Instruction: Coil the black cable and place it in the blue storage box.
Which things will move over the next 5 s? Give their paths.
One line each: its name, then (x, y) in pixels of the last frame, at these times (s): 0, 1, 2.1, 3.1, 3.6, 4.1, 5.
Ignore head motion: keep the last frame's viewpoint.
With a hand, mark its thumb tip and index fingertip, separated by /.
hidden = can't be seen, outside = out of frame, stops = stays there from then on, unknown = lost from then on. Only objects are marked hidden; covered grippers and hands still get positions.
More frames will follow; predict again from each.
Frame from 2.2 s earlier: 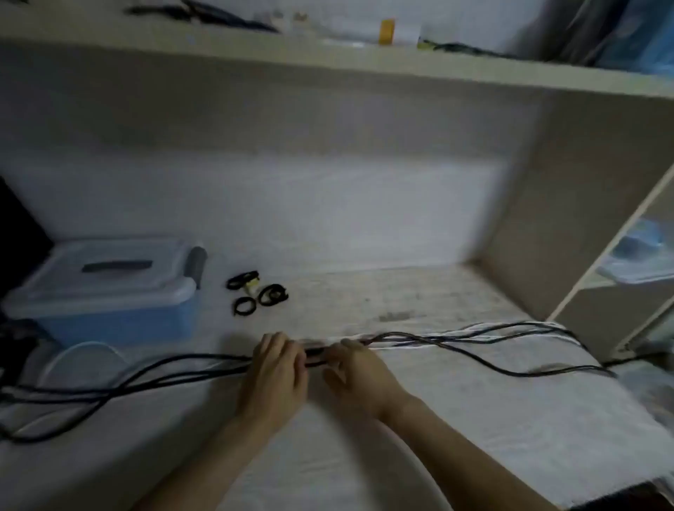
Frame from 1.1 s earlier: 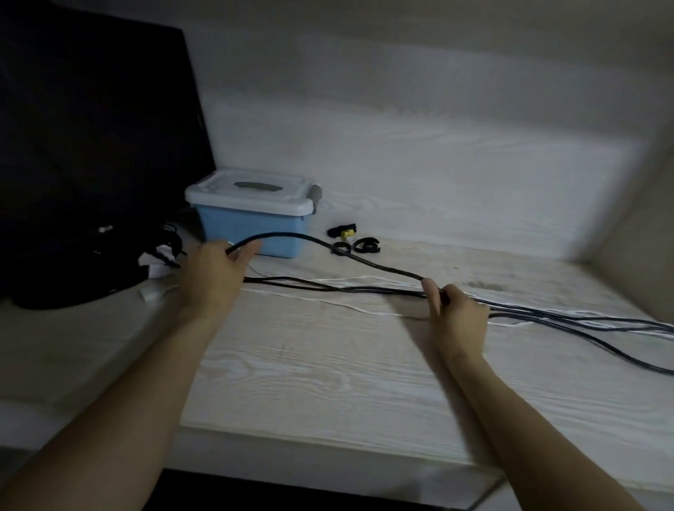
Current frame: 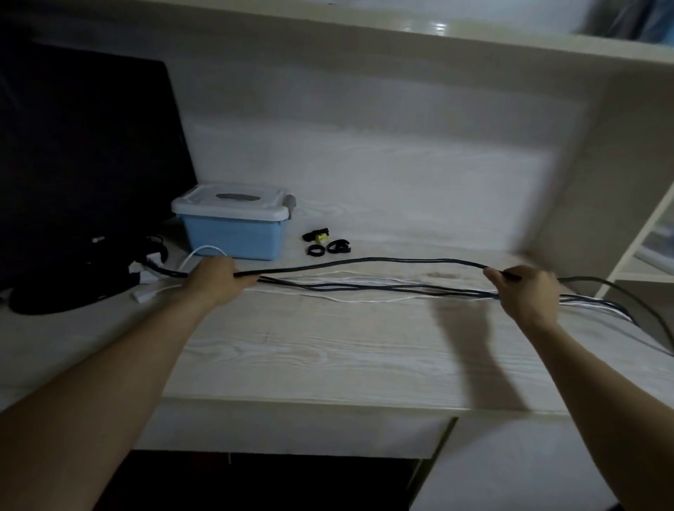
black HDMI cable: (405, 260) (436, 302) (576, 365) (439, 505) outside outside outside
left hand: (261, 274)/(233, 287) (292, 250)/(293, 285) (414, 358)/(409, 385) (327, 445)/(335, 492) (368, 491)/(384, 500) outside outside
right hand: (488, 267)/(501, 288) (499, 310)/(518, 329) (567, 441)/(563, 443) outside outside outside outside

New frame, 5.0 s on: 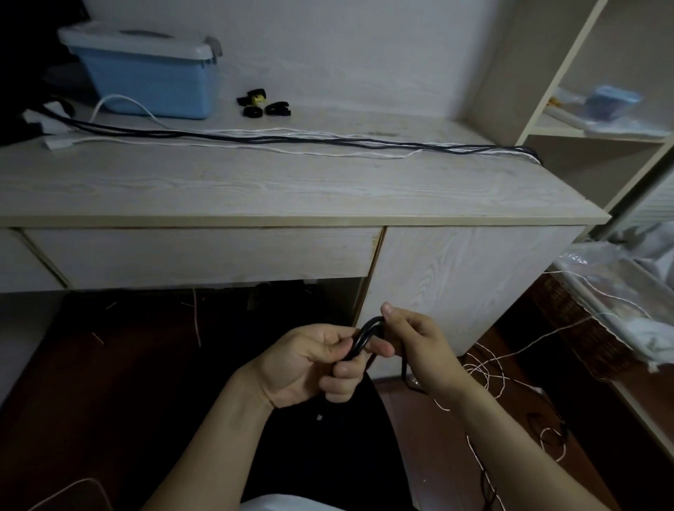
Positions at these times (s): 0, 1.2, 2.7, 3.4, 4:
black HDMI cable: (369, 331) (334, 288) (333, 316) (309, 278) (321, 290)
left hand: (359, 339)/(392, 351) (260, 293)/(261, 317) (341, 330)/(337, 352) (250, 257)/(258, 283) (274, 269)/(278, 310)
right hand: (383, 306)/(376, 339) (417, 320)/(425, 317) (339, 371)/(357, 343) (416, 308)/(414, 315) (401, 292)/(378, 310)

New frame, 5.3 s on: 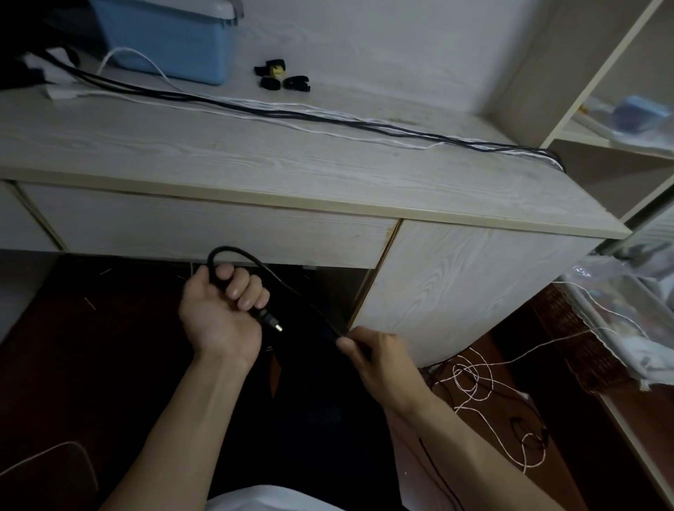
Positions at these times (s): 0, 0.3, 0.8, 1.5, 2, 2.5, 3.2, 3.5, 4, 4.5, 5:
black HDMI cable: (272, 282) (283, 303) (325, 304) (338, 366) (371, 319) (368, 357) (360, 338) (350, 345) (304, 296) (278, 291) (295, 321)
left hand: (209, 265)/(227, 279) (262, 255)/(292, 275) (336, 316)/(338, 334) (357, 326)/(352, 383) (339, 303)/(333, 332) (345, 316)/(359, 331) (338, 299)/(322, 333) (332, 296)/(319, 335) (247, 271)/(258, 301) (223, 265)/(228, 293) (261, 273)/(250, 314)
right hand: (338, 339)/(343, 355) (305, 366)/(321, 383) (312, 373)/(319, 359) (348, 335)/(356, 317) (380, 333)/(369, 339) (380, 320)/(374, 328) (367, 313)/(371, 328) (362, 314)/(364, 341) (383, 330)/(394, 358) (396, 318)/(405, 346) (450, 286)/(436, 303)

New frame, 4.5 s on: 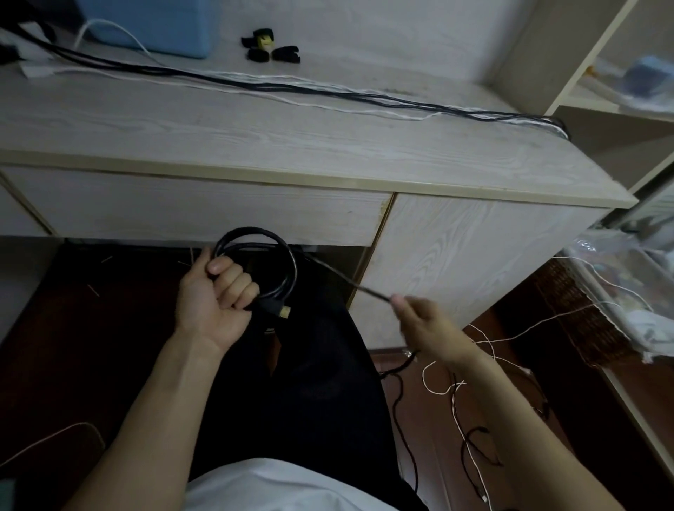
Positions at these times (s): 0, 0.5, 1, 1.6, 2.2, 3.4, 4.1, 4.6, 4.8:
black HDMI cable: (269, 269) (286, 299) (279, 268) (301, 277) (300, 303) (349, 339) (284, 290) (254, 285) (231, 278)
left hand: (211, 244)/(216, 272) (250, 251)/(239, 292) (216, 235)/(237, 260) (321, 276)/(320, 293) (314, 291)/(287, 312) (334, 290)/(344, 330) (241, 249)/(231, 273) (198, 253)/(192, 276) (166, 259)/(165, 281)
right hand: (390, 294)/(400, 322) (446, 260)/(431, 277) (358, 299)/(362, 323) (322, 349)/(306, 334) (346, 335)/(370, 339) (365, 290)/(364, 311) (366, 343)/(362, 335) (430, 333)/(417, 302) (433, 298)/(433, 299)

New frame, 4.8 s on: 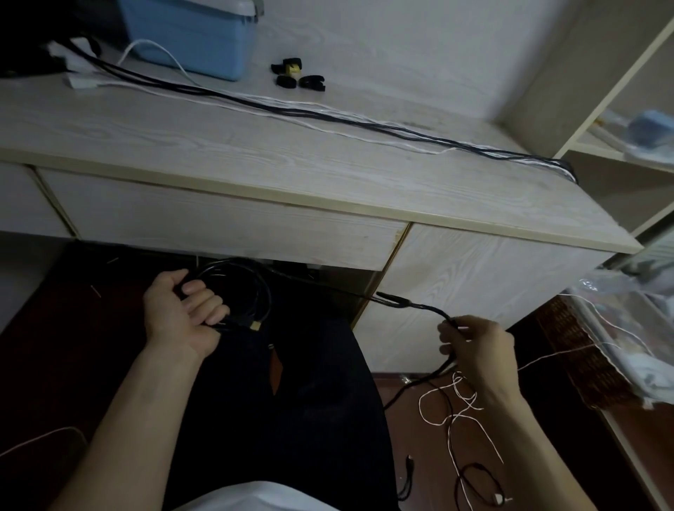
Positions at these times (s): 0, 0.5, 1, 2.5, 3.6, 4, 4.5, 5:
black HDMI cable: (247, 293) (292, 322) (288, 312) (331, 351) (323, 345) (330, 347) (277, 297) (301, 303)
left hand: (187, 270)/(186, 292) (259, 276)/(243, 300) (252, 268)/(243, 293) (348, 327)/(328, 367) (299, 291)/(284, 325) (302, 286)/(294, 324) (253, 260)/(251, 298) (270, 264)/(275, 308)
right hand: (442, 328)/(442, 329) (426, 319)/(449, 304) (360, 330)/(359, 358) (331, 357)/(347, 336) (344, 348)/(360, 283) (359, 324)/(370, 314) (431, 295)/(409, 301) (382, 330)/(378, 338)

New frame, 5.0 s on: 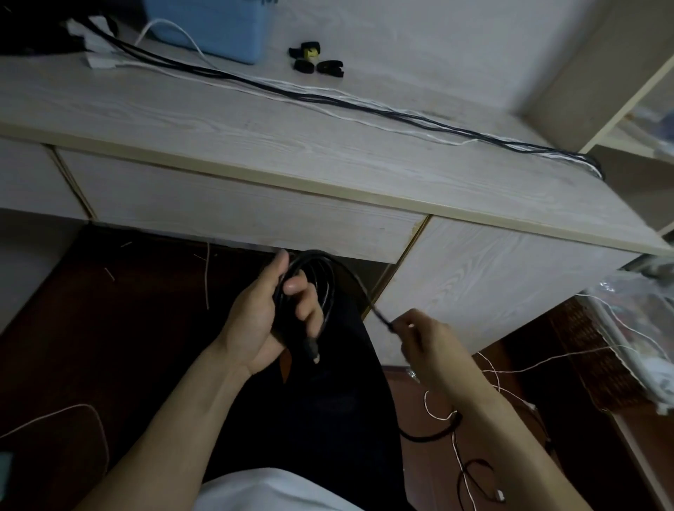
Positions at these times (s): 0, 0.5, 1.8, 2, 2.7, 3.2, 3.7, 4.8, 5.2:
black HDMI cable: (316, 293) (239, 267) (239, 273) (259, 272) (341, 347) (370, 367) (374, 370) (375, 358) (354, 325)
left hand: (286, 252)/(291, 297) (211, 235)/(207, 243) (197, 232)/(207, 247) (232, 227)/(248, 244) (363, 305)/(357, 357) (369, 312)/(371, 343) (378, 315)/(382, 349) (357, 297)/(341, 342) (318, 274)/(305, 316)
right hand: (396, 323)/(391, 332) (379, 345)/(379, 335) (372, 339)/(363, 336) (343, 387)/(332, 388) (369, 328)/(378, 321) (395, 333)/(368, 298) (374, 351)/(360, 320) (387, 312)/(380, 333) (395, 316)/(393, 331)

